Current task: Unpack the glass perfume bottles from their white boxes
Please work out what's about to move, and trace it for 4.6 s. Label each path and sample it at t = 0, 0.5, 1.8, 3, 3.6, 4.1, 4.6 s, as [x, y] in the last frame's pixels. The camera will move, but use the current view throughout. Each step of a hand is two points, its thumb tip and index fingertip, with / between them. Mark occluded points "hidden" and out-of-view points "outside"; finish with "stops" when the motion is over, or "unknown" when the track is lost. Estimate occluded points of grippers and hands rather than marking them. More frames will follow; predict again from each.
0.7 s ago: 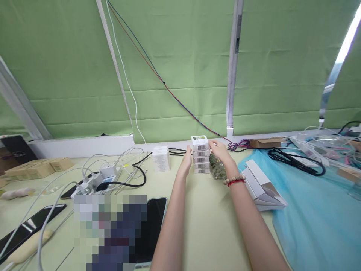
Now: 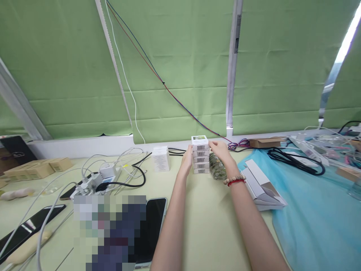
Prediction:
white perfume box: [161, 161] [161, 161] [158, 160] [155, 163] stops
left hand: [191, 144]/[197, 146] [181, 148]/[180, 145] [172, 162]/[165, 156] [167, 165]/[165, 158] unknown
right hand: [209, 142]/[207, 148] [211, 141]/[209, 141] [220, 137]/[219, 133] [221, 137]/[225, 132] [219, 138]/[222, 133] [220, 138]/[222, 133] [220, 138]/[220, 134]

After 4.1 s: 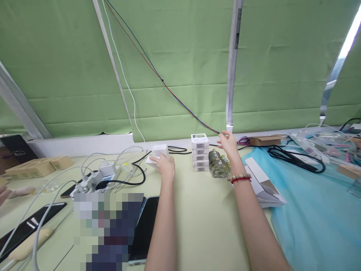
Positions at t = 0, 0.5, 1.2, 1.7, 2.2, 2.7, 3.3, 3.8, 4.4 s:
white perfume box: [153, 162] [154, 161] [175, 172] [174, 170] [173, 169] [173, 160] [181, 143] [182, 140] [188, 143]
left hand: [171, 158]/[165, 156] [169, 158]/[169, 158] [181, 159]/[180, 159] [181, 165]/[162, 156] [179, 163]/[157, 153] [180, 159]/[166, 155] [190, 150]/[178, 138] [187, 150]/[181, 133] [191, 153]/[185, 136]
right hand: [219, 136]/[221, 131] [219, 136]/[219, 133] [219, 135]/[218, 132] [227, 123]/[224, 120] [207, 127]/[202, 128] [206, 127]/[202, 127] [186, 145]/[184, 144] [187, 147]/[186, 144] [198, 137]/[191, 131]

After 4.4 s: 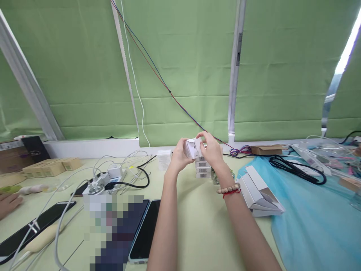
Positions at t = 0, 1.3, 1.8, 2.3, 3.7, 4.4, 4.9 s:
white perfume box: [192, 149] [189, 150] [195, 180] [196, 189] [199, 179] [195, 175] [195, 174]
left hand: [195, 158]/[190, 142] [191, 160]/[190, 143] [197, 189]/[201, 170] unknown
right hand: [202, 144]/[196, 138] [191, 151]/[191, 148] [202, 175]/[201, 174] [208, 180]/[202, 175] [204, 179]/[200, 178] [201, 174]/[195, 174] unknown

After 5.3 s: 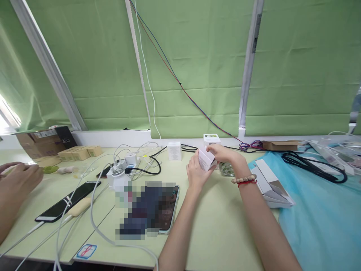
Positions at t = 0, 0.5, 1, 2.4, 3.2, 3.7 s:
white perfume box: [203, 163] [203, 164] [203, 164] [186, 162] [185, 171] [185, 171]
white cardboard insert: [207, 158] [208, 156] [209, 154] [202, 152] [202, 158] hidden
small gold bottle cap: hidden hidden hidden hidden [211, 140] [205, 147]
left hand: [215, 166]/[198, 150] [214, 167]/[199, 151] [212, 168]/[199, 152] [192, 168]/[185, 153] [202, 166]/[195, 150] [214, 164]/[202, 151]
right hand: [215, 159]/[206, 156] [216, 157]/[206, 154] [218, 156]/[208, 150] [212, 140]/[209, 138] [210, 142]/[207, 141] [204, 150]/[202, 150]

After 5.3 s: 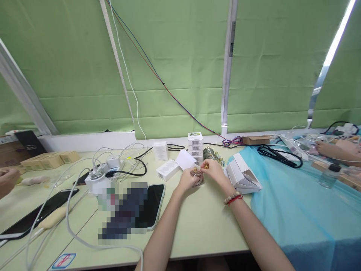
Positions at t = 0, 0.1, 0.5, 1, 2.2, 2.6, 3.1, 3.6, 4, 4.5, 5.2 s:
right hand: [204, 170]/[203, 169] [206, 174]/[204, 171] [210, 176]/[206, 171] [212, 171]/[210, 170] [212, 176]/[212, 175] [212, 176]/[213, 175] [216, 171]/[216, 168] [213, 176]/[217, 171] [217, 173]/[217, 171] [222, 168]/[220, 168] [223, 167]/[219, 166]

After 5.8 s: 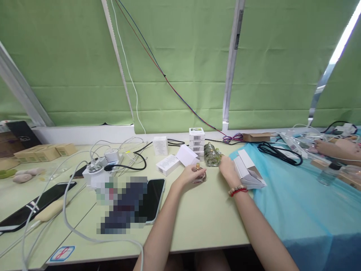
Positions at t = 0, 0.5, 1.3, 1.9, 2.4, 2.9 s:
left hand: [207, 169]/[201, 177] [205, 170]/[202, 173] [201, 170]/[200, 171] [201, 168]/[200, 171] [198, 168]/[198, 169] [205, 171]/[202, 166]
right hand: [222, 160]/[219, 160] [201, 154]/[202, 154] [194, 164]/[204, 167] [194, 166]/[194, 164] [193, 166]/[194, 156] [196, 164]/[203, 167]

